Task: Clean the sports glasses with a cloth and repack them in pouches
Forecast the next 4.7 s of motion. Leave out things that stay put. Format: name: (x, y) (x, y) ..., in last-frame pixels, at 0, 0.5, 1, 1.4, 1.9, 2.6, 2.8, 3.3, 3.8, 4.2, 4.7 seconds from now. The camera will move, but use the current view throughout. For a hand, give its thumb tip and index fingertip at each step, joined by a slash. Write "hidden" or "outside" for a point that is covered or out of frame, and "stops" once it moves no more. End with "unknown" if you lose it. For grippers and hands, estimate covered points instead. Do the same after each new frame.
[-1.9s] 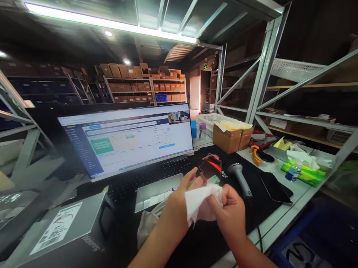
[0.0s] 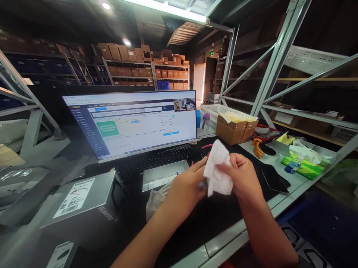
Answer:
red sports glasses: (207, 165) (208, 158) (210, 160) (219, 146) (206, 178) (204, 180) (197, 170) (205, 170) (213, 164) stops
white cleaning cloth: (218, 170) (198, 186) (200, 187) (225, 162) (213, 197) (222, 188) (202, 195) (236, 155) (206, 188) (229, 170) (227, 161)
right hand: (218, 163)/(237, 171) (201, 181)/(217, 192) (208, 180)/(220, 190) (238, 162)/(247, 168) (224, 181)/(232, 192) (218, 184)/(230, 173) (204, 184)/(216, 177) (239, 152)/(242, 150) (204, 182)/(214, 191) (228, 167)/(228, 171) (226, 163)/(226, 166)

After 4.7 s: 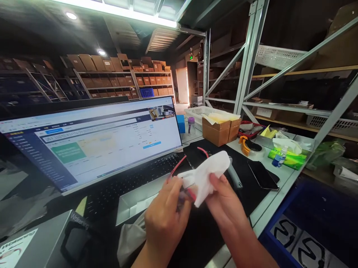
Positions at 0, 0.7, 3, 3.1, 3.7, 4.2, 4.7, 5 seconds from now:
red sports glasses: (192, 182) (200, 181) (190, 208) (189, 208) (190, 214) (191, 213) (185, 199) (182, 189)
white cleaning cloth: (208, 175) (184, 200) (218, 219) (200, 227) (209, 227) (213, 221) (227, 178) (221, 190)
left hand: (181, 194)/(181, 181) (187, 196)/(181, 181) (176, 202)/(189, 188) (180, 202)/(191, 191) (178, 206)/(189, 199) (174, 206)/(186, 196) (164, 200)/(174, 185) (164, 193)/(169, 180)
right hand: (206, 178)/(209, 180) (189, 199)/(208, 210) (212, 205)/(229, 209) (207, 211)/(223, 211) (210, 216)/(226, 207) (213, 212)/(228, 196) (237, 167)/(243, 166) (234, 189)/(237, 183)

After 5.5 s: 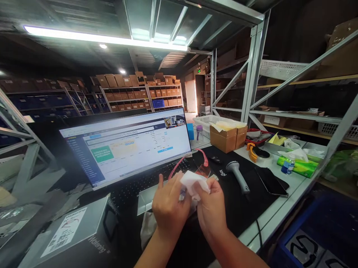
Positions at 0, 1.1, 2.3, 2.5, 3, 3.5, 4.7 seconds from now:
red sports glasses: (196, 176) (192, 177) (190, 199) (194, 170) (192, 170) (205, 171) (201, 178)
white cleaning cloth: (194, 184) (199, 182) (198, 197) (207, 180) (201, 189) (206, 193) (211, 180)
left hand: (186, 187)/(187, 178) (185, 184)/(185, 174) (189, 192)/(196, 188) (175, 182)/(176, 165) (192, 189)/(190, 182) (195, 189)/(200, 184) (200, 188)/(200, 188)
right hand: (194, 184)/(206, 194) (195, 180)/(207, 180) (199, 201)/(200, 205) (203, 183)/(210, 185) (195, 196)/(204, 202) (200, 194)/(218, 204) (213, 169)/(218, 177)

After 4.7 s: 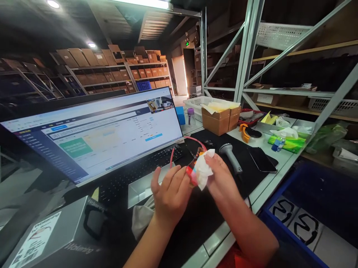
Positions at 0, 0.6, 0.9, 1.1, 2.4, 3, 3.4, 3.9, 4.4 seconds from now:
red sports glasses: (192, 167) (196, 164) (200, 165) (200, 162) (194, 176) (198, 168) (202, 173) (203, 169) (208, 168)
white cleaning cloth: (203, 168) (206, 170) (201, 184) (201, 182) (205, 156) (230, 155) (209, 173) (203, 172) (211, 163)
left hand: (191, 177)/(191, 177) (192, 179)/(192, 180) (187, 179)/(192, 179) (190, 180)/(195, 178) (194, 179)/(197, 179) (193, 178)/(193, 179) (208, 186)/(196, 181) (201, 181)/(196, 179) (199, 180)/(199, 179)
right hand: (205, 157)/(210, 164) (208, 161)/(221, 174) (196, 183)/(211, 200) (198, 177)/(215, 190) (208, 165)/(203, 161) (237, 152)/(241, 152) (213, 164)/(208, 162) (211, 177)/(204, 178) (213, 165)/(212, 158)

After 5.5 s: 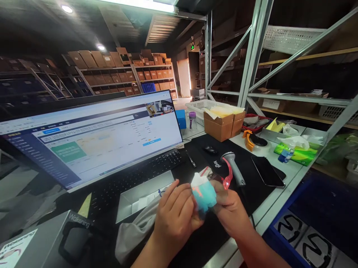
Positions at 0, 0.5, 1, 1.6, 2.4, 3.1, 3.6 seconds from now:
red sports glasses: (208, 194) (204, 190) (206, 197) (208, 200) (204, 205) (203, 195) (202, 197)
white cleaning cloth: (203, 191) (202, 192) (255, 194) (247, 171) (218, 198) (238, 185) (228, 199)
left hand: (194, 203)/(197, 205) (196, 199)/(195, 201) (199, 209)/(195, 200) (199, 210)/(198, 198) (195, 203)/(198, 202) (191, 198)/(190, 199) (190, 199)/(189, 201)
right hand: (200, 207)/(200, 202) (206, 202)/(196, 204) (259, 190)/(257, 182) (251, 178)/(253, 169) (217, 191)/(223, 187) (243, 180)/(246, 178) (222, 197)/(220, 196)

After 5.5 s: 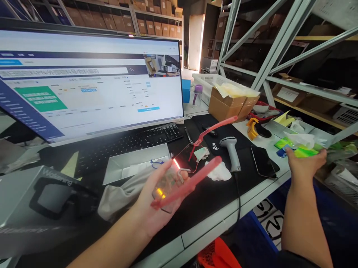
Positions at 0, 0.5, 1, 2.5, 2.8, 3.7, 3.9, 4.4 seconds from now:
red sports glasses: (179, 175) (180, 174) (178, 174) (190, 183) (190, 186) (180, 172) (180, 170) (181, 173)
white cleaning cloth: (219, 172) (219, 172) (219, 172) (219, 172) (219, 172) (219, 172) (219, 172) (224, 165)
small blue spray bottle: (284, 152) hidden hidden (214, 187) (213, 193) (279, 157) (289, 152) (289, 152)
left hand: (171, 162)/(179, 171) (174, 162)/(182, 173) (175, 161)/(183, 175) (185, 170)/(194, 184) (186, 171)/(199, 187) (174, 163)/(181, 171) (174, 161)/(180, 169) (174, 162)/(184, 173)

